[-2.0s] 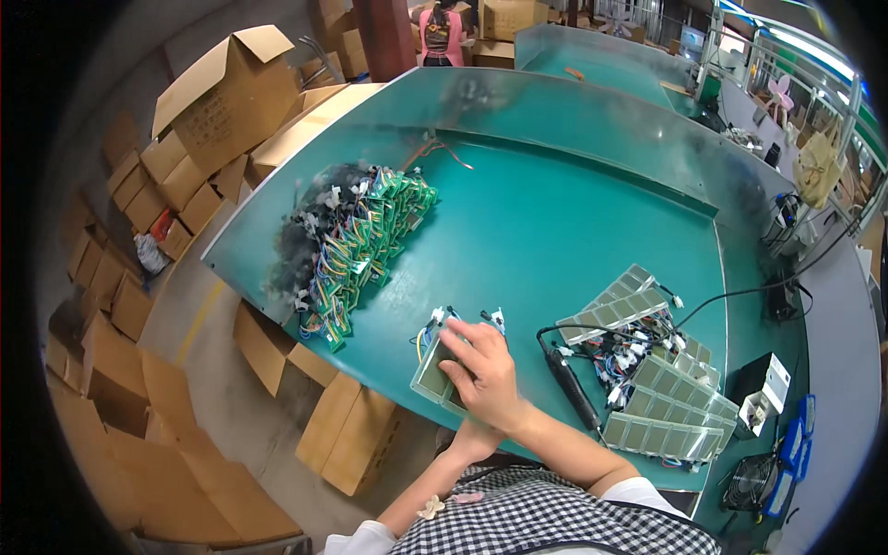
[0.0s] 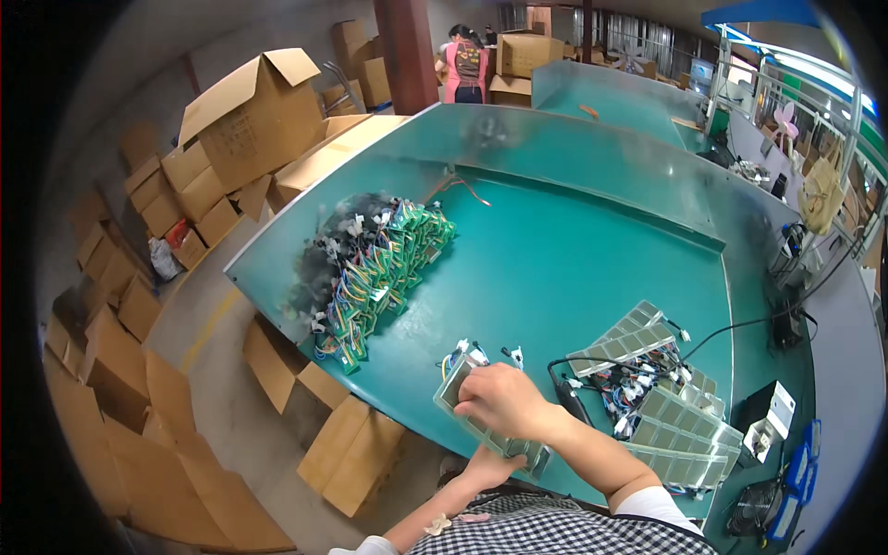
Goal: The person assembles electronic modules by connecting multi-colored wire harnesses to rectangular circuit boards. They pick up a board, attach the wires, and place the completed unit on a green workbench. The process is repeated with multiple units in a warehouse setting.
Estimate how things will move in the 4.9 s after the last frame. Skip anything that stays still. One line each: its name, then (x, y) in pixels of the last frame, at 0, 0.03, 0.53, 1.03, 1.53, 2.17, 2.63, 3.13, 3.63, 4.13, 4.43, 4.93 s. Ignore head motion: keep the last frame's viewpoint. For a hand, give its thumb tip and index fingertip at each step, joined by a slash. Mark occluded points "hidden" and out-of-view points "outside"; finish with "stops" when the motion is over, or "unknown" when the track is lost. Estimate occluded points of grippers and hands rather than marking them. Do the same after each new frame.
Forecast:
green LCD circuit board strip with wires: (493, 420) (491, 418) (490, 417) (483, 418) (485, 425) (486, 426) (483, 428) (480, 433) (474, 409) (473, 394) (477, 388) (474, 384)
left hand: (523, 460)/(516, 426) (524, 460)/(517, 426) (523, 459)/(518, 430) (524, 462)/(519, 439) (525, 477)/(525, 430) (528, 479)/(528, 432) (522, 473)/(517, 452) (517, 469)/(514, 446) (503, 436)/(498, 403) (503, 418)/(497, 390) (502, 414)/(495, 385) (501, 410)/(494, 383)
right hand: (460, 410)/(471, 399) (459, 409)/(470, 399) (459, 414)/(469, 399) (479, 386)/(487, 378) (480, 386)/(475, 379) (481, 387)/(481, 383) (478, 394)/(484, 389) (460, 403)/(485, 398) (473, 395)/(480, 367) (489, 371)/(491, 369) (490, 366)/(495, 364) (492, 365)/(495, 357)

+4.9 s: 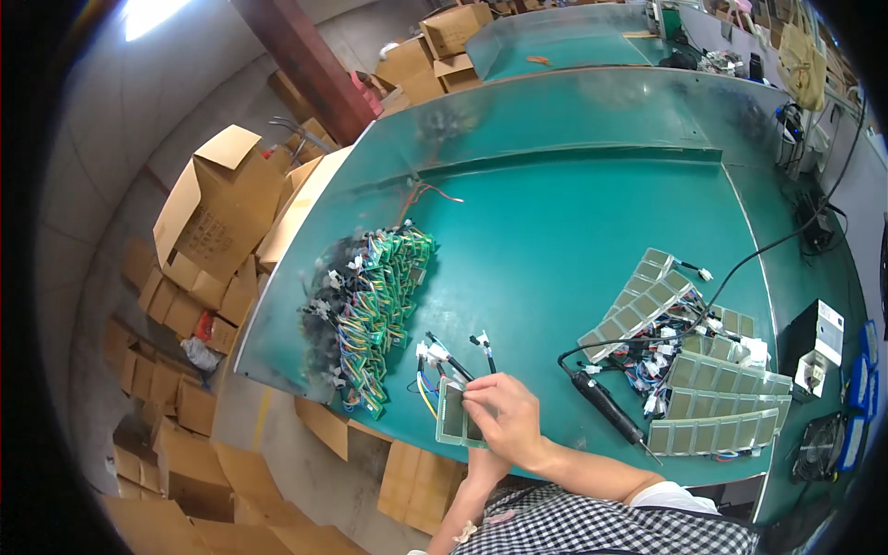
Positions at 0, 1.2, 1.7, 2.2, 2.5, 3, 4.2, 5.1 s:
green LCD circuit board strip with wires: (469, 416) (506, 397) (495, 427) (461, 431) (466, 423) (458, 408) (436, 381) (338, 257)
left hand: (515, 426)/(499, 402) (477, 418)/(479, 378) (452, 459)/(451, 435) (441, 459)/(425, 444) (437, 449)/(427, 429) (445, 429)/(433, 412) (434, 393)/(425, 380) (317, 295)/(322, 291)
right hand: (469, 404)/(470, 394) (555, 399)/(549, 380) (558, 385)/(552, 367) (520, 398)/(512, 385) (516, 397)/(512, 384) (494, 389)/(490, 368) (450, 384)/(438, 364) (347, 275)/(341, 254)

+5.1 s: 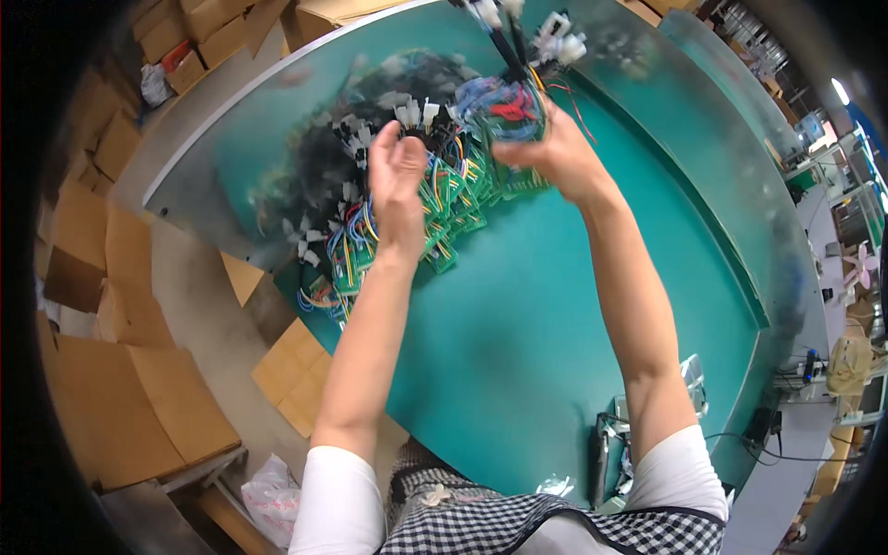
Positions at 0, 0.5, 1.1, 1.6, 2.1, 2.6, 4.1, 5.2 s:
green LCD circuit board strip with wires: (502, 111) (502, 129) hidden hidden hidden hidden hidden hidden
green LCD circuit board strip with wires: outside outside outside outside (683, 548) outside (579, 506) (555, 505)
left hand: (404, 138)/(398, 123) (445, 170)/(440, 132) (491, 400)/(487, 385) (588, 479)/(588, 467) (592, 501)/(598, 489) (657, 554)/(665, 520) (584, 524)/(595, 497) (571, 522)/(582, 500)
right hand: (494, 154)/(495, 102) (541, 196)/(558, 153) (712, 457)/(717, 453) (689, 512)/(693, 510) (661, 540)/(659, 538) (738, 551)/(737, 546) (612, 499)/(634, 480) (591, 517)/(607, 509)

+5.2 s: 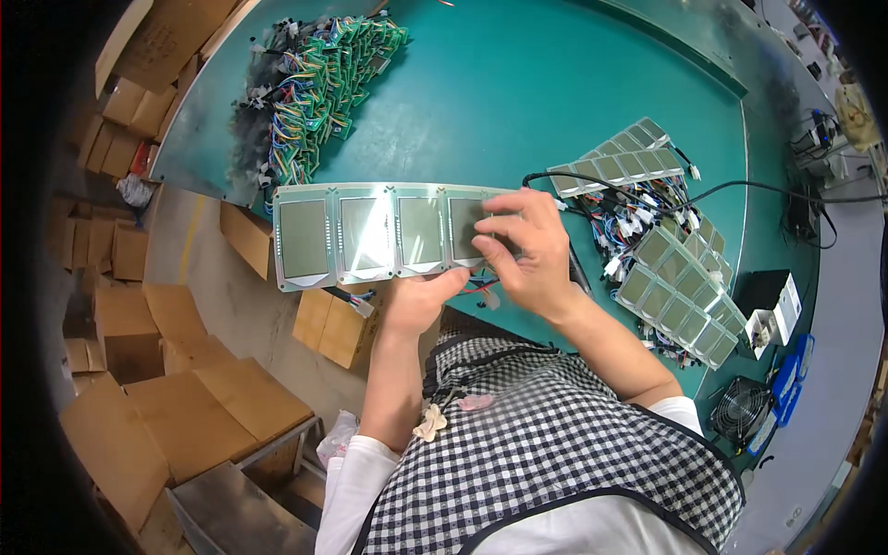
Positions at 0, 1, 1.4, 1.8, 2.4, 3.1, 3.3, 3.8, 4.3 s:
green LCD circuit board strip with wires: (416, 234) (389, 240) (345, 244) (429, 252) (360, 253) (392, 263) (365, 265) (460, 258) (454, 266)
left hand: (463, 266)/(462, 231) (409, 252)/(403, 231) (363, 251)/(357, 233) (444, 268)/(446, 249) (374, 263)/(371, 244) (404, 279)/(406, 260) (384, 277)/(384, 262) (488, 294)/(485, 274) (501, 295)/(495, 274)
right hand: (476, 248)/(487, 228) (558, 191)/(562, 193) (534, 286)/(539, 278) (488, 289)/(512, 256) (533, 293)/(536, 289) (520, 246)/(525, 240) (545, 234)/(552, 232) (469, 293)/(489, 261) (469, 278)/(475, 269)

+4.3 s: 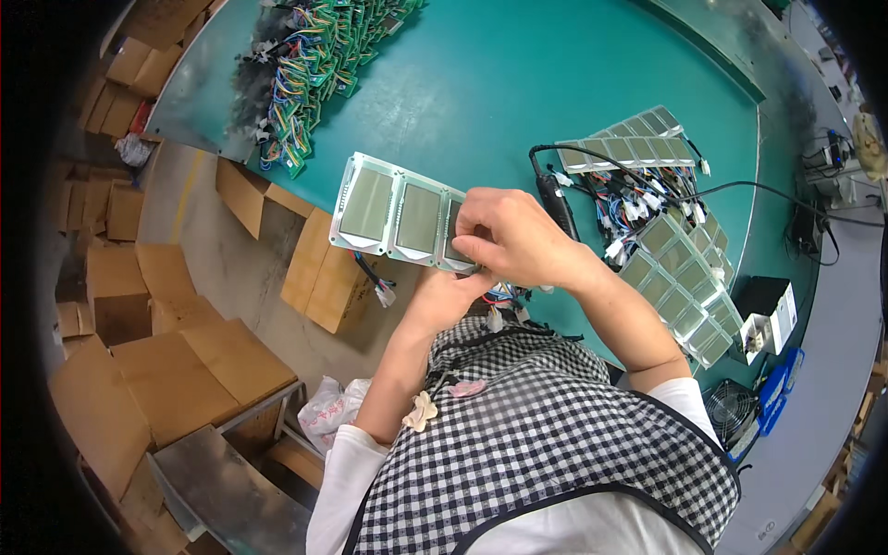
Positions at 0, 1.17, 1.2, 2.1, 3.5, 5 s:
green LCD circuit board strip with wires: (451, 232) (445, 236) (445, 236) (372, 223) (446, 243) (463, 190)
left hand: (499, 265)/(494, 243) (491, 264)/(480, 245) (490, 262)/(482, 249) (365, 222)/(392, 230) (491, 257)/(481, 233) (352, 205)/(397, 174)
right hand: (467, 243)/(474, 234) (426, 242)/(445, 226) (427, 240)/(445, 225) (529, 243)/(531, 239) (400, 227)/(420, 215) (583, 183)/(571, 153)

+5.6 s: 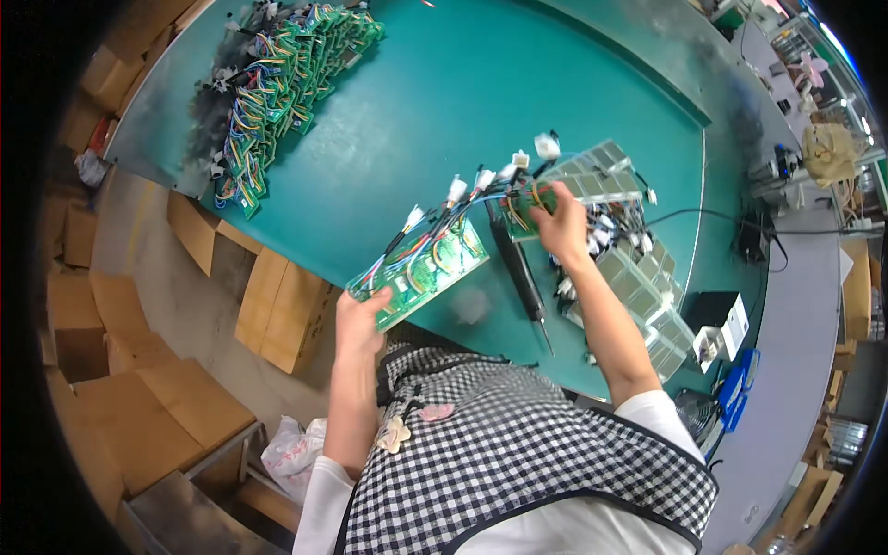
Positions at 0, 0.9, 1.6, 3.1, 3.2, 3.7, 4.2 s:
green LCD circuit board strip with wires: (427, 269) (428, 242) (392, 254) (383, 155) (382, 117) (403, 39) (411, 37)
left hand: (387, 294)/(380, 267) (419, 264)/(401, 241) (387, 259)/(376, 242) (347, 158)/(393, 140) (352, 137)/(379, 132) (393, 78)/(380, 68) (421, 66)/(396, 44)
right hand: (533, 215)/(541, 195) (449, 254)/(459, 234) (472, 217)/(470, 205) (390, 165)/(387, 145) (394, 133)/(391, 109) (408, 54)/(417, 33) (414, 25)/(424, 26)

